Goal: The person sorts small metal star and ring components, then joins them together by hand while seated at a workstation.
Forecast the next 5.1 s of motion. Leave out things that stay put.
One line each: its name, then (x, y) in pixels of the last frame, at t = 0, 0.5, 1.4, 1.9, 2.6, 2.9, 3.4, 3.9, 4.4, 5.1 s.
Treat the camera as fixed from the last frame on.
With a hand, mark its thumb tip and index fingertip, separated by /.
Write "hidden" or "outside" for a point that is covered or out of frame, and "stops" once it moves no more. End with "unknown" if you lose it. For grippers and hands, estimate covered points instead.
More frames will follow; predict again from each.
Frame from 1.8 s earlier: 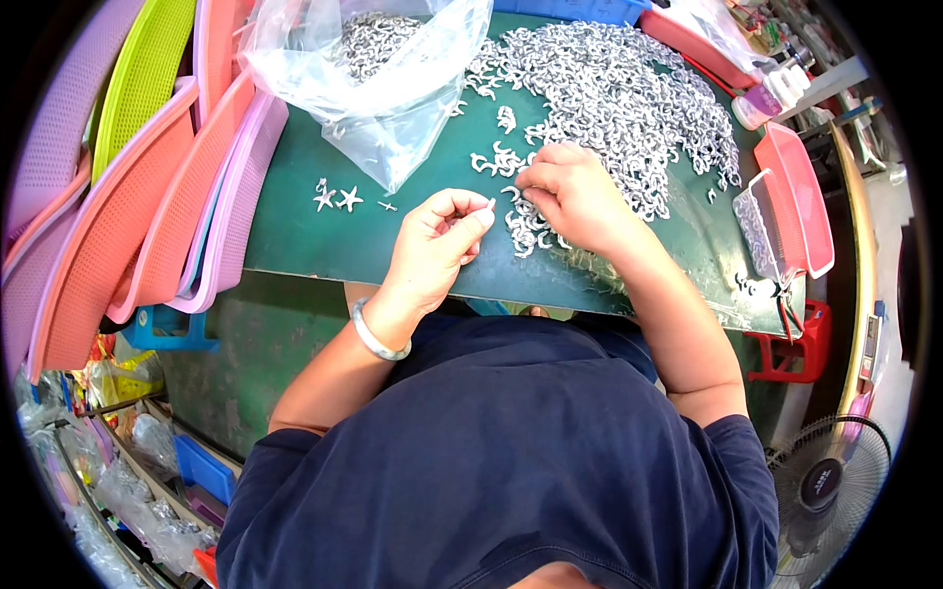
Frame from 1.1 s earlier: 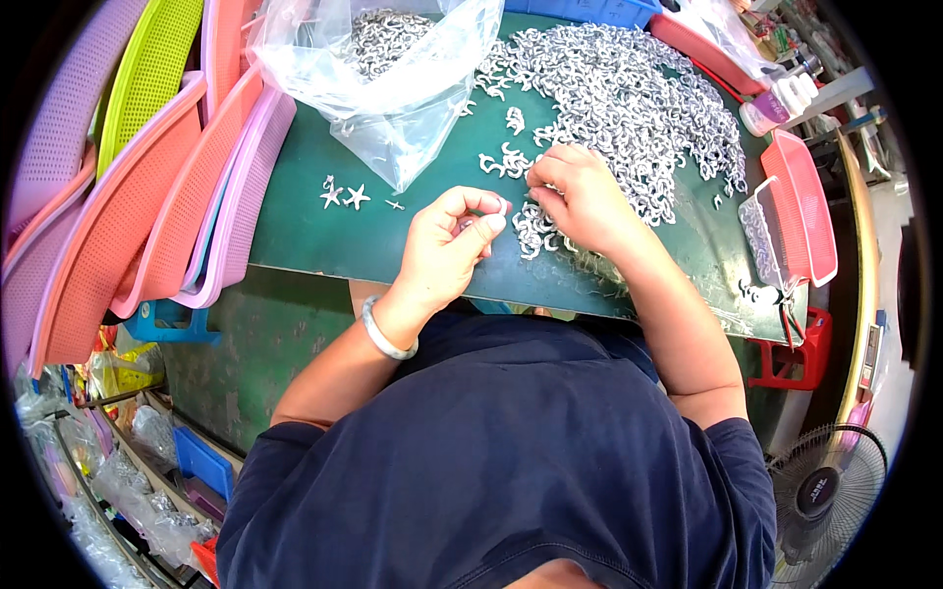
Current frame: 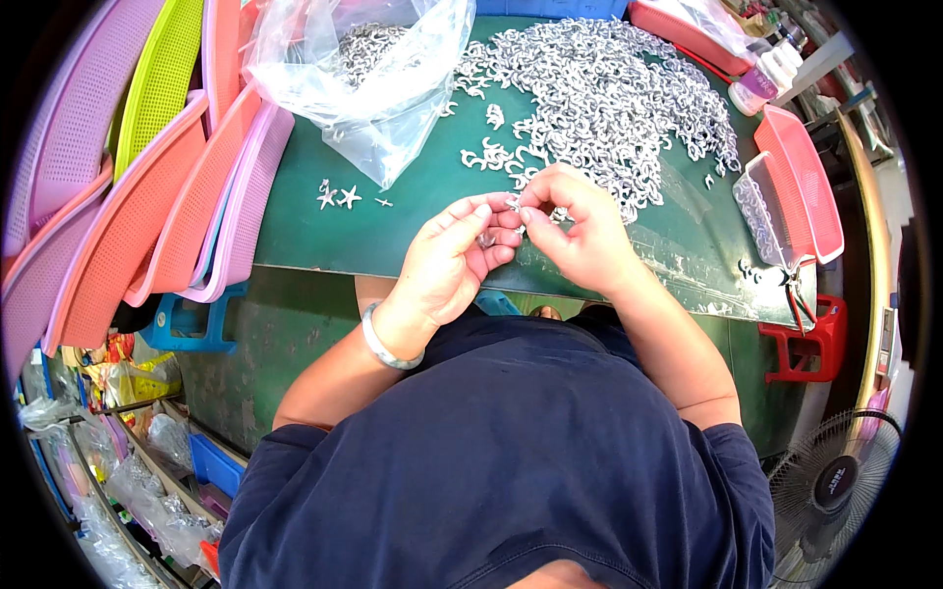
handful of silver crescent pieces: (486, 240) (455, 229) (484, 243) (498, 239) (458, 236) (451, 230) (482, 228) hidden hidden (493, 218)
silver crescent piece: hidden hidden hidden hidden hidden hidden hidden hidden (498, 167) (510, 182)
left hand: (482, 205)/(508, 200) (450, 198)/(472, 195) (489, 210)/(498, 212) (508, 203)/(513, 211) (466, 208)/(464, 212) (444, 212)/(461, 202) (483, 200)/(493, 203) (493, 184)/(501, 184) (496, 171)/(504, 183) (502, 186)/(512, 184)
right hand: (526, 217)/(527, 209) (549, 203)/(544, 192) (516, 208)/(519, 209) (528, 217)/(531, 213) (552, 212)/(548, 200) (525, 169)/(523, 157) (498, 155)/(500, 148) (512, 136)/(510, 136) (512, 161)/(506, 163) (529, 185)/(520, 172)

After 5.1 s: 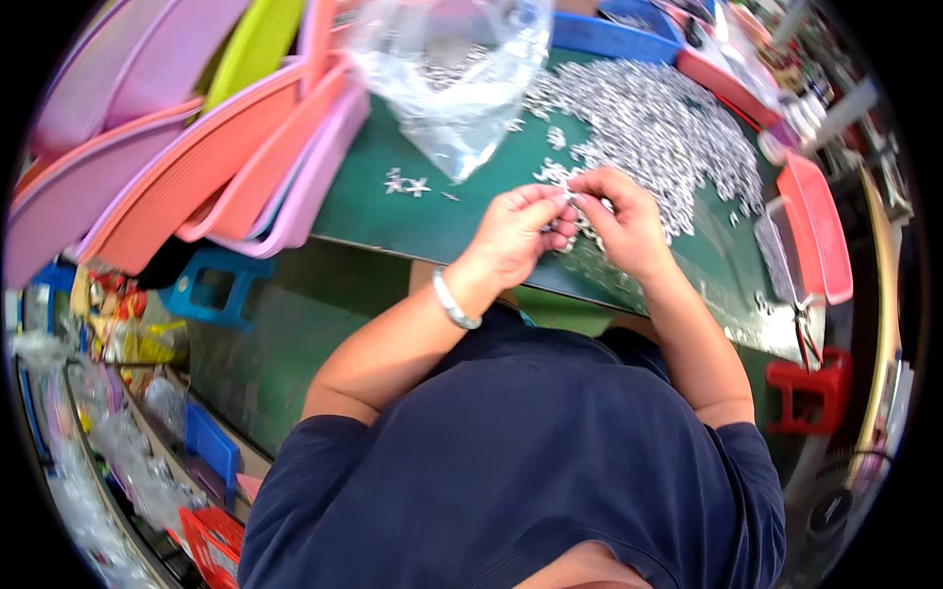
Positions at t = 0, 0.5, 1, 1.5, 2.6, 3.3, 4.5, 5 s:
handful of silver crescent pieces: (550, 225) (546, 220) hidden hidden (543, 245) (541, 243) (520, 248) (532, 251)
silver crescent piece: hidden hidden (588, 234) (559, 212) (573, 221) (566, 217) hidden hidden
left hand: (562, 198)/(570, 198) (553, 189)/(558, 196) (544, 198)/(549, 201) (550, 209)/(553, 206) (559, 214)/(564, 220) (554, 206)/(557, 219) (535, 225)/(543, 224) (545, 222)/(551, 226)
right hand: (585, 200)/(579, 188) (604, 206)/(599, 184) (599, 234)/(598, 221) (570, 214)/(572, 208) (585, 217)/(582, 221) (575, 229)/(574, 223) (577, 255)/(579, 245) (565, 228)/(565, 229)

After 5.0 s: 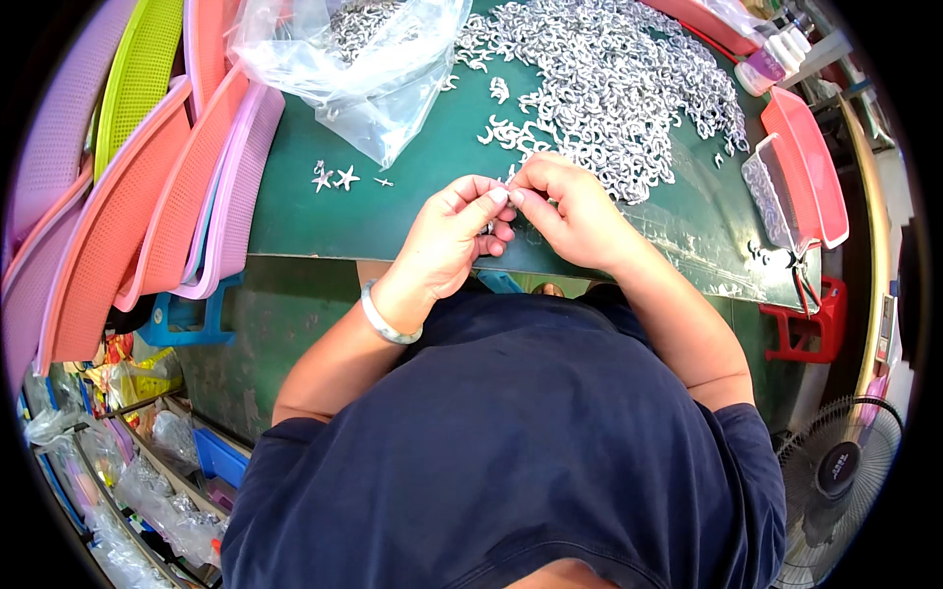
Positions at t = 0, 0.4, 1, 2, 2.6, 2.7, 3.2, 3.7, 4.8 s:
handful of silver crescent pieces: (485, 228) (468, 215) hidden (462, 197) (456, 204) (455, 206) (468, 210) (478, 198) (475, 202)
left hand: (496, 192)/(504, 195) (475, 177)/(482, 183) (499, 209)/(495, 202) (458, 162)/(482, 162) (454, 173)/(474, 169) (454, 175)/(474, 170) (472, 176)/(484, 168) (466, 165)/(492, 160) (481, 159)/(498, 168)
right hand: (519, 197)/(520, 197) (534, 186)/(531, 182) (526, 218)/(538, 202) (528, 173)/(520, 161) (526, 186)/(520, 174) (523, 184)/(519, 174) (512, 176)/(516, 168) (516, 171)/(514, 159) (513, 172)/(509, 160)

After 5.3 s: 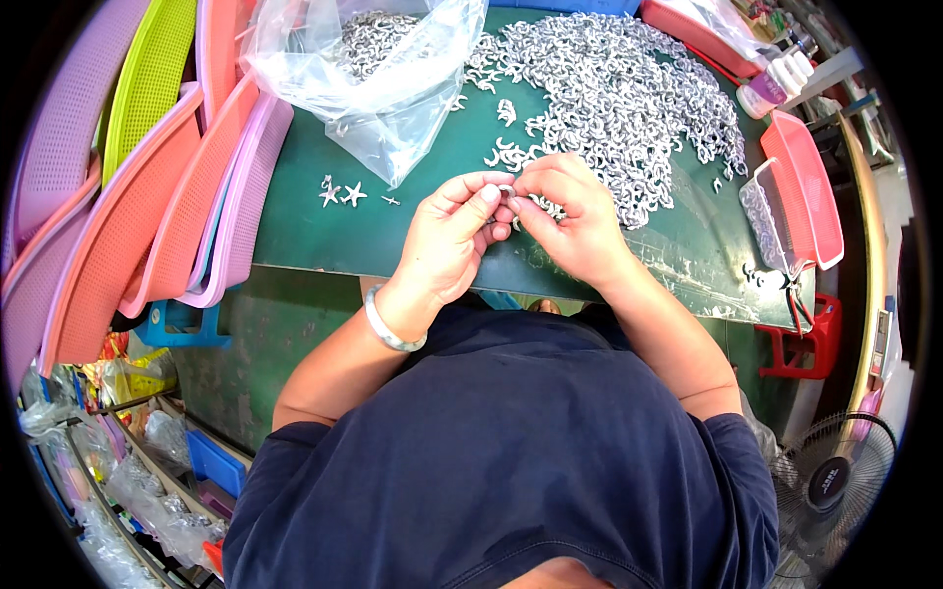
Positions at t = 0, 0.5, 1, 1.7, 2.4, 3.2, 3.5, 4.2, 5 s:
handful of silver crescent pieces: (481, 219) (482, 215) (459, 218) (478, 211) (453, 211) (527, 211) (562, 224) (312, 27) hidden
silver crescent piece: hidden hidden hidden hidden hidden (561, 171) (601, 193) (814, 234) hidden
left hand: (489, 186)/(505, 176) (478, 182)/(496, 178) (468, 183)/(478, 180) (479, 170)/(494, 175) (459, 182)/(467, 175) (544, 164)/(548, 172) (583, 180)/(587, 189) (310, 3)/outside (359, 3)/(354, 4)
right hand: (517, 205)/(522, 193) (522, 198)/(521, 185) (527, 156)/(526, 153) (513, 183)/(515, 171) (516, 141)/(506, 132) (565, 184)/(561, 172) (620, 202)/(615, 193) (814, 240)/(822, 230) (622, 581)/(607, 580)

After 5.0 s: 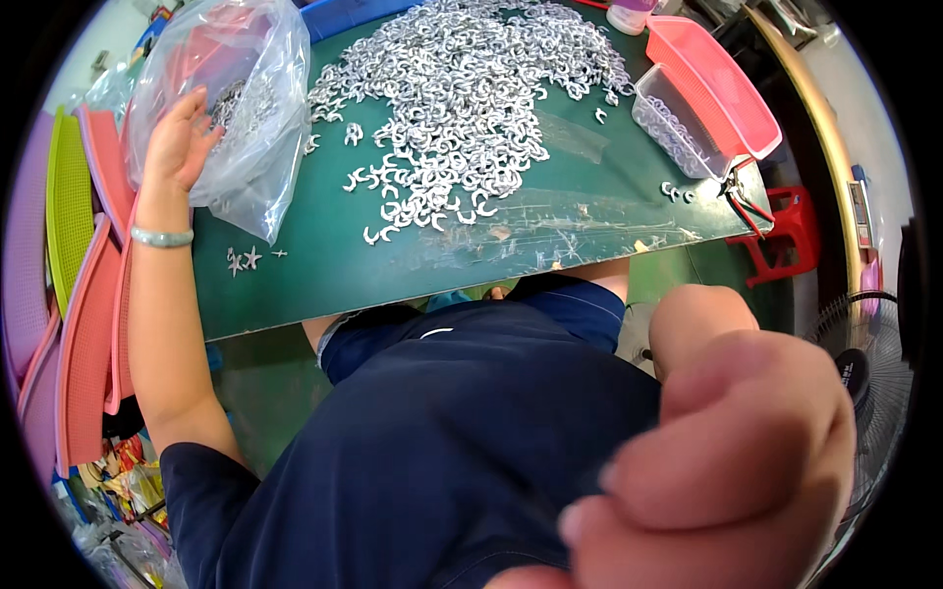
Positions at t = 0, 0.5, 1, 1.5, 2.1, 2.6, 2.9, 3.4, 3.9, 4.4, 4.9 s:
handful of silver crescent pieces: hidden hidden hidden (339, 204) (331, 237) (334, 229) (334, 237) (344, 229) (334, 230) (343, 228) (344, 233)
silver crescent piece: hidden hidden hidden hidden hidden (369, 162) (375, 160) (347, 184) (339, 216) hidden hidden
left hand: (201, 94)/(204, 92) (350, 198)/(350, 173) (336, 198)/(339, 195) (314, 193)/(340, 185) (325, 205)/(342, 194) (324, 196)/(340, 191) (321, 207)/(338, 200) (337, 192)/(347, 192) (329, 205)/(338, 195) (333, 199)/(346, 202) (337, 202)/(354, 197)
right hand: outside/(421, 587) (406, 185)/(404, 178) (369, 181)/(370, 173) (350, 184)/(349, 181) (377, 179)/(378, 173) (381, 157)/(372, 151) (387, 162)/(381, 155) (357, 173)/(361, 176) (397, 175)/(393, 167) (379, 182)/(374, 172) (382, 189)/(383, 181)

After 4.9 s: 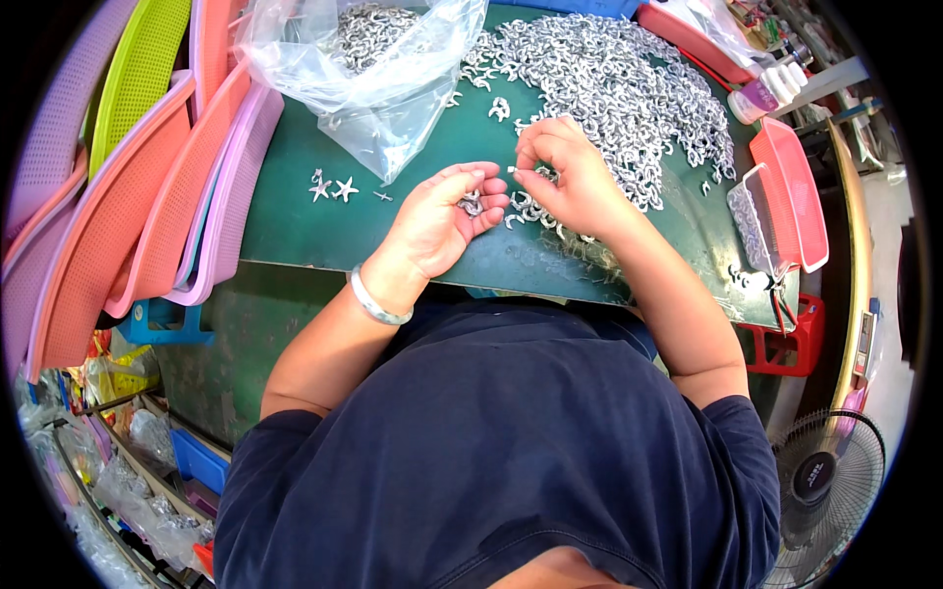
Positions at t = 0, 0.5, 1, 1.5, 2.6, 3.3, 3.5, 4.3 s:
handful of silver crescent pieces: (470, 203) (480, 201) (481, 204) (485, 210) hidden (490, 198) (484, 199) (480, 196)
left hand: (476, 171)/(493, 173) (484, 172)/(497, 174) (495, 177)/(505, 173) (497, 175)/(508, 173) (512, 172)/(511, 172) (495, 163)/(512, 153) (490, 167)/(504, 156) (475, 173)/(495, 155)
right hand: (524, 178)/(531, 171) (552, 177)/(550, 164) (542, 178)/(545, 170) (531, 171)/(533, 169) (529, 167)/(532, 156) (528, 172)/(525, 163) (543, 154)/(537, 143) (526, 170)/(523, 157)

